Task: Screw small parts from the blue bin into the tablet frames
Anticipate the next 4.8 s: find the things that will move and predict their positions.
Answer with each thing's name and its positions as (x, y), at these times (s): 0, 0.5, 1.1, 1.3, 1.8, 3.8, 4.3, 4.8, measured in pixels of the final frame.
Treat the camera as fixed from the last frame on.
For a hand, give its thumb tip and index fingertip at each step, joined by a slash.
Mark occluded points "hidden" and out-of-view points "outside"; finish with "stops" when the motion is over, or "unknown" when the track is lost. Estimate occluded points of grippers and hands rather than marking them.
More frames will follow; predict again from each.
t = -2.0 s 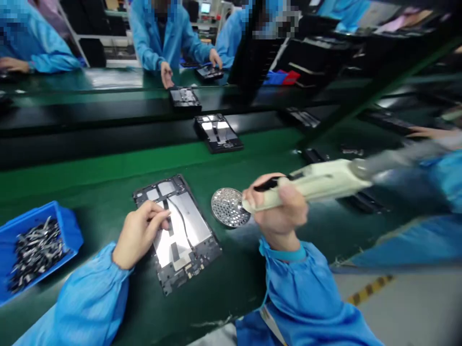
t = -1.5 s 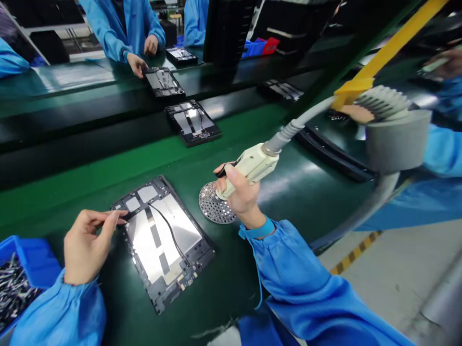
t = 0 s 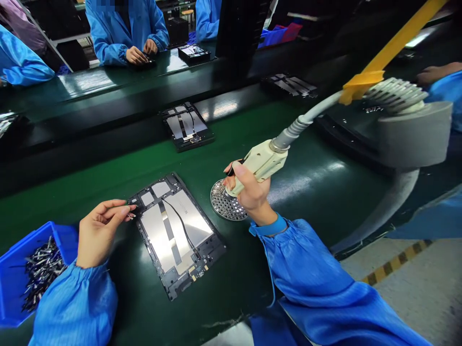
cream electric screwdriver: (258, 163) (255, 190) (225, 204) (176, 184) (107, 174) hidden hidden (273, 174)
black and silver tablet frame: (177, 234) (177, 234) (177, 234) (177, 234) (177, 234) (44, 172) (38, 175) (38, 175)
black and silver tablet frame: (186, 125) (186, 125) (186, 125) (186, 125) (186, 125) (186, 125) (158, 134) (116, 147)
small thin metal part: (133, 206) (130, 200) (138, 200) (142, 200) (144, 199) hidden hidden hidden
left hand: (133, 207)/(123, 205) (125, 201)/(126, 203) (137, 205)/(141, 201) (137, 203)/(140, 198) (140, 202)/(143, 201) (49, 153)/(42, 150) unknown
right hand: (228, 162)/(229, 175) (252, 172)/(240, 175) (215, 197)/(197, 193) (149, 189)/(148, 192) (81, 179)/(98, 185) unknown

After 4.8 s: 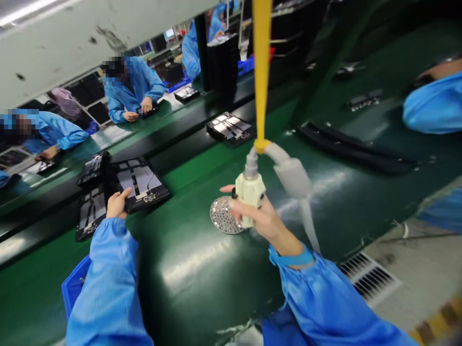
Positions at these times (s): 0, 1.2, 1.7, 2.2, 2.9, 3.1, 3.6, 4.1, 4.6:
cream electric screwdriver: (249, 195) (236, 193) (236, 198) (216, 253) (193, 295) (191, 298) (193, 303) (245, 206) (244, 203)
black and silver tablet frame: (139, 183) (189, 250) stops
small thin metal part: hidden hidden hidden (125, 268) (168, 262) (198, 254) (208, 250) (195, 249) (160, 234)
left hand: (132, 188)/(130, 189) (113, 284)/(106, 289) unknown
right hand: (227, 205)/(223, 196) (215, 197)/(217, 197) (218, 204)/(217, 198) (221, 259)/(206, 237) (192, 301)/(190, 284) (190, 309)/(188, 290) (197, 315)/(181, 303) (235, 208)/(222, 199) (231, 205)/(224, 200)

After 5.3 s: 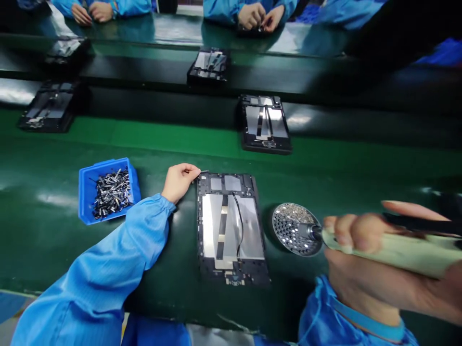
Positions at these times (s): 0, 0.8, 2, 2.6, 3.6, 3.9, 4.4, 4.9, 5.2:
cream electric screwdriver: (330, 189) (246, 139) (329, 169) hidden (448, 245) (419, 234) (415, 231) (395, 230) (402, 230)
black and silver tablet frame: (231, 228) (231, 228) (216, 211) (178, 130) (172, 107) stops
black and silver tablet frame: (265, 123) (265, 123) (265, 123) (265, 123) (216, 109) (223, 152) (228, 222) stops
left hand: (200, 171)/(198, 173) (203, 176)/(204, 177) (208, 218)/(195, 217) (163, 110)/(151, 110) (204, 104)/(199, 109) (204, 153)/(196, 150) (193, 227)/(178, 211) (125, 190)/(115, 192) (126, 189)/(119, 185)

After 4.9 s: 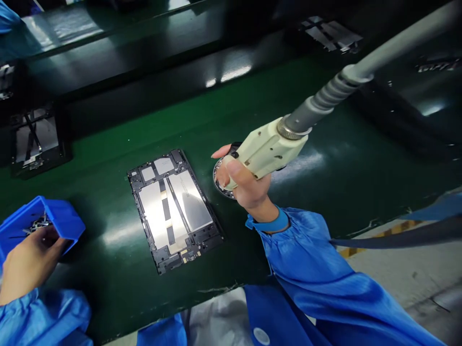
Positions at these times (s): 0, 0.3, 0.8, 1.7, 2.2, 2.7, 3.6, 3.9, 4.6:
cream electric screwdriver: (263, 153) (263, 151) (185, 301) (187, 318) (225, 322) hidden (264, 145) stops
small thin metal part: hidden (48, 220) hidden hidden hidden (186, 215) (170, 208) (160, 201) (143, 190)
left hand: (72, 230)/(64, 237) (73, 229)/(66, 228) (74, 222)/(72, 220) unknown
right hand: (225, 158)/(217, 159) (227, 157)/(218, 150) (190, 310)/(167, 249) (186, 337)/(175, 279) outside/(174, 270) (293, 257)/(218, 183) (230, 149)/(216, 146) stops

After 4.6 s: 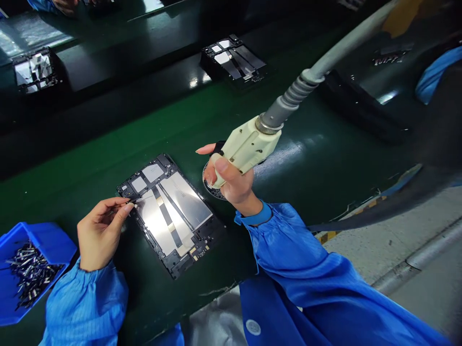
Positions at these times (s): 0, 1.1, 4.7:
cream electric screwdriver: (245, 149) (215, 191) (285, 155)
black and silver tablet frame: (233, 60) (233, 60) (150, 91)
small thin metal part: (134, 202) (130, 184) hidden
left hand: (133, 203)/(127, 201) (129, 186)/(127, 190) (126, 86)/(118, 88)
right hand: (212, 157)/(201, 154) (199, 200)/(174, 165) (259, 166)/(236, 150)

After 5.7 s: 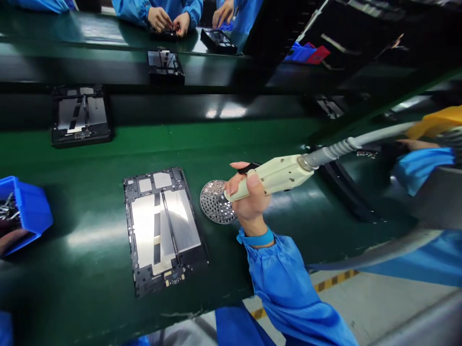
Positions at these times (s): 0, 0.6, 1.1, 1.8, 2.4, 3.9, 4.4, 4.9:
cream electric screwdriver: (273, 177) (270, 175) (273, 238) outside (274, 316) (290, 202) (249, 204) (136, 141)
small thin metal part: hidden hidden hidden (129, 230) (181, 242) (141, 197) (138, 178) (146, 179)
right hand: (249, 172)/(235, 166) (248, 171)/(234, 173) (277, 240)/(230, 202) outside/(166, 308) (298, 342)/(231, 252) (271, 195)/(248, 186) (269, 201)/(240, 170) (103, 142)/(127, 141)

